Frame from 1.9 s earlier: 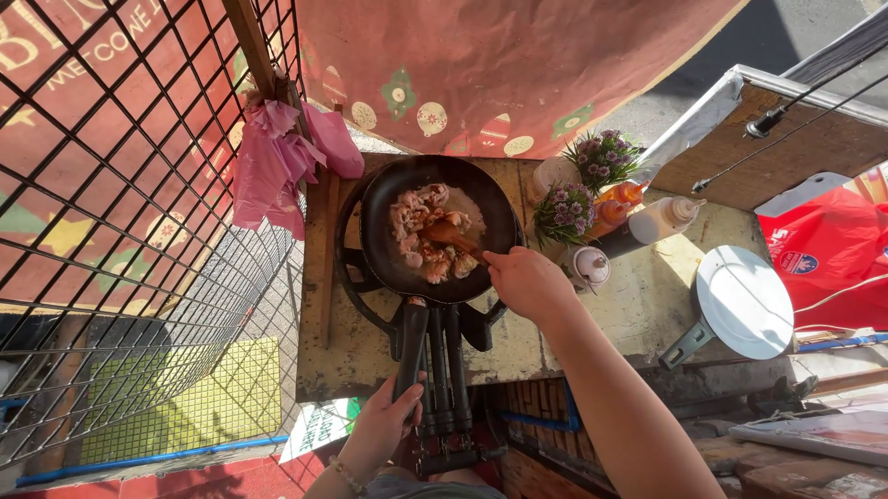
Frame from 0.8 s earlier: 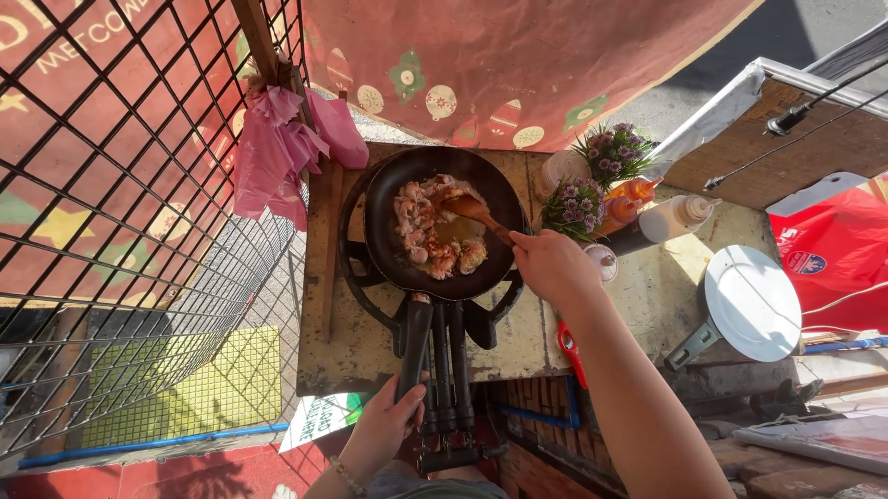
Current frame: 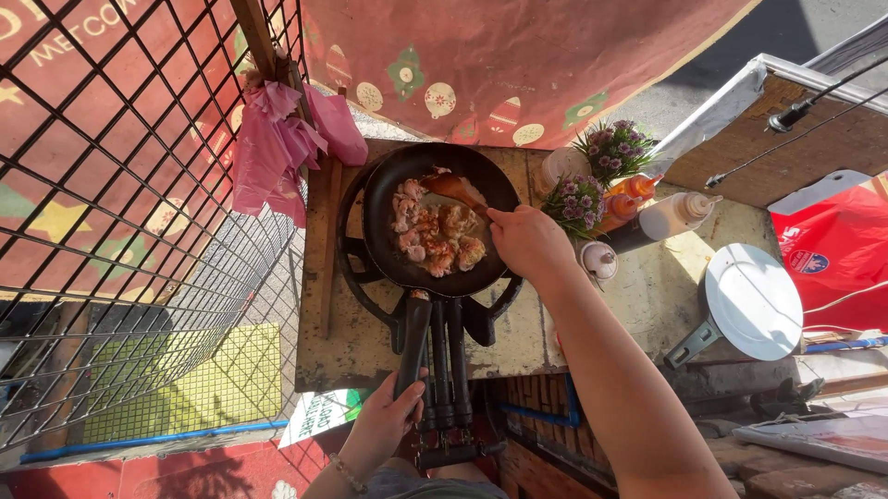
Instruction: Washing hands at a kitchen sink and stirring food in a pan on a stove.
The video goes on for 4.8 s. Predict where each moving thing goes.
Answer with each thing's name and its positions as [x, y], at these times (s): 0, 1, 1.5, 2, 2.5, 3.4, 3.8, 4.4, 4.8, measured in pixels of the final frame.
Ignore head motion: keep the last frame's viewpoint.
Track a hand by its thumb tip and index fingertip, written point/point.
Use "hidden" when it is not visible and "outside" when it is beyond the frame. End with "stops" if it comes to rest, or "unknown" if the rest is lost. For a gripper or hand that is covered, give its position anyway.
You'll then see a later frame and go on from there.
wooden spoon: [466, 195] [470, 237] [487, 244] [497, 250] [477, 229] [496, 229] [475, 228] [475, 231] [449, 224]
right hand: [497, 224]/[493, 211] [516, 252]/[507, 244] [537, 260]/[526, 253] [545, 270]/[535, 262] [519, 251]/[510, 241] [544, 252]/[535, 244] [520, 256]/[510, 245] [515, 249]/[507, 240] [495, 241]/[487, 231]

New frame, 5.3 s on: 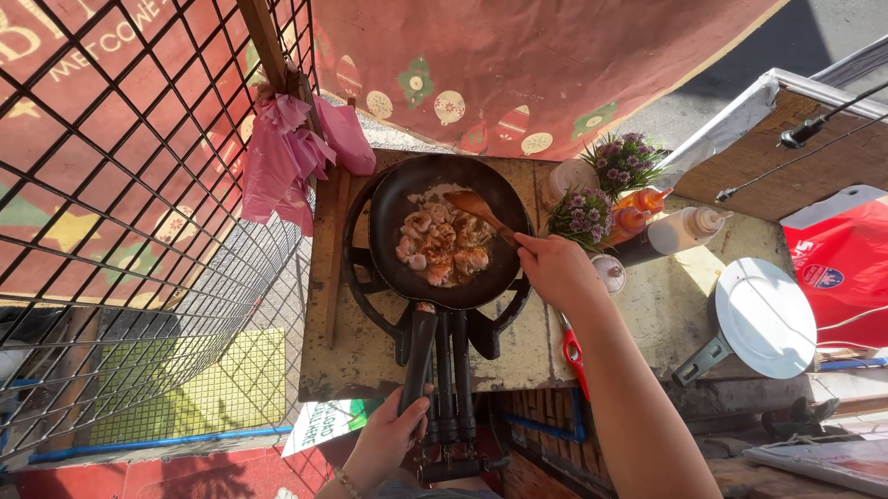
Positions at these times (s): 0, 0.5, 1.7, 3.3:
wooden spoon: [486, 215] [496, 258] [504, 247] [469, 259]
right hand: [521, 250]/[515, 239] [540, 295]/[532, 276] [542, 297]/[536, 281] [511, 298]/[505, 279]

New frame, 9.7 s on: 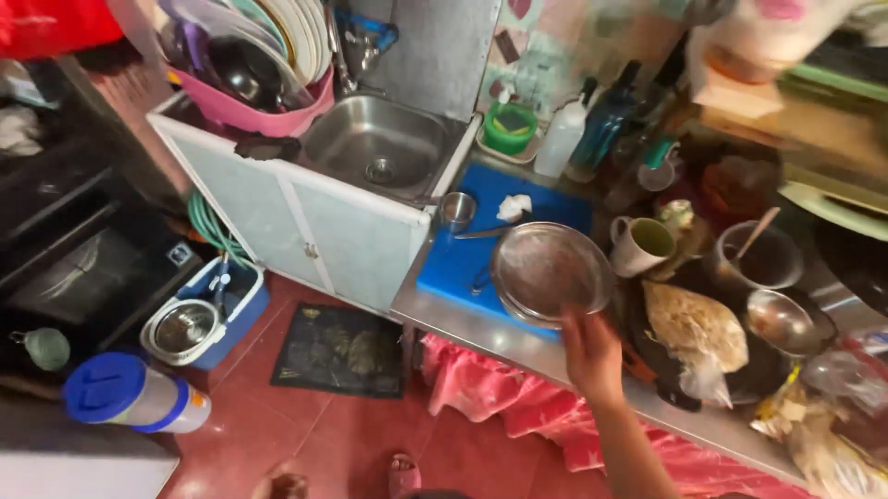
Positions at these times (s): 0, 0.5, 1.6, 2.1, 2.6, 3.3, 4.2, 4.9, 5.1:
small white cloth: [515, 208] [517, 225] [362, 123] [361, 125] [357, 120] [356, 123] [355, 123] [361, 110] [361, 110]
right hand: [569, 325]/[568, 318] [530, 225]/[530, 227] [370, 134]/[371, 140] [371, 135]/[375, 138] [357, 144]/[371, 142] [361, 146]/[373, 145] [361, 114]/[361, 118] [372, 110]/[372, 121] [375, 99]/[372, 107]

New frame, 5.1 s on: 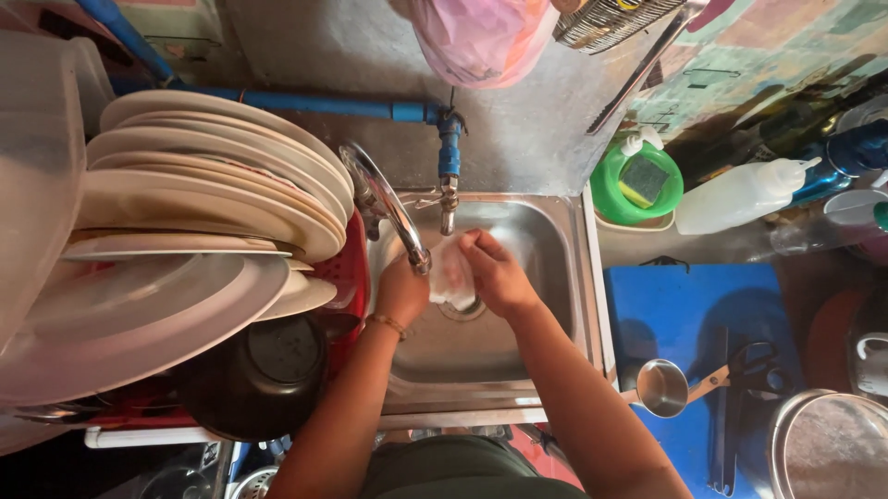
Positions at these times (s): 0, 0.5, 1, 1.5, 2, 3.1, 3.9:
small white cloth: [450, 273] [437, 265] [442, 280] [423, 292] [438, 265] [496, 278] hidden
left hand: [427, 264]/[424, 264] [437, 261]/[430, 258] [428, 249]/[428, 247] [412, 244]/[397, 226] [412, 242]/[391, 212] [498, 258]/[501, 238] [440, 290]/[442, 275]
right hand: [456, 239]/[452, 247] [428, 274]/[435, 263] [442, 265]/[437, 259] [421, 263]/[416, 260] [453, 250]/[448, 254] [490, 261]/[481, 256] [523, 236]/[517, 265]

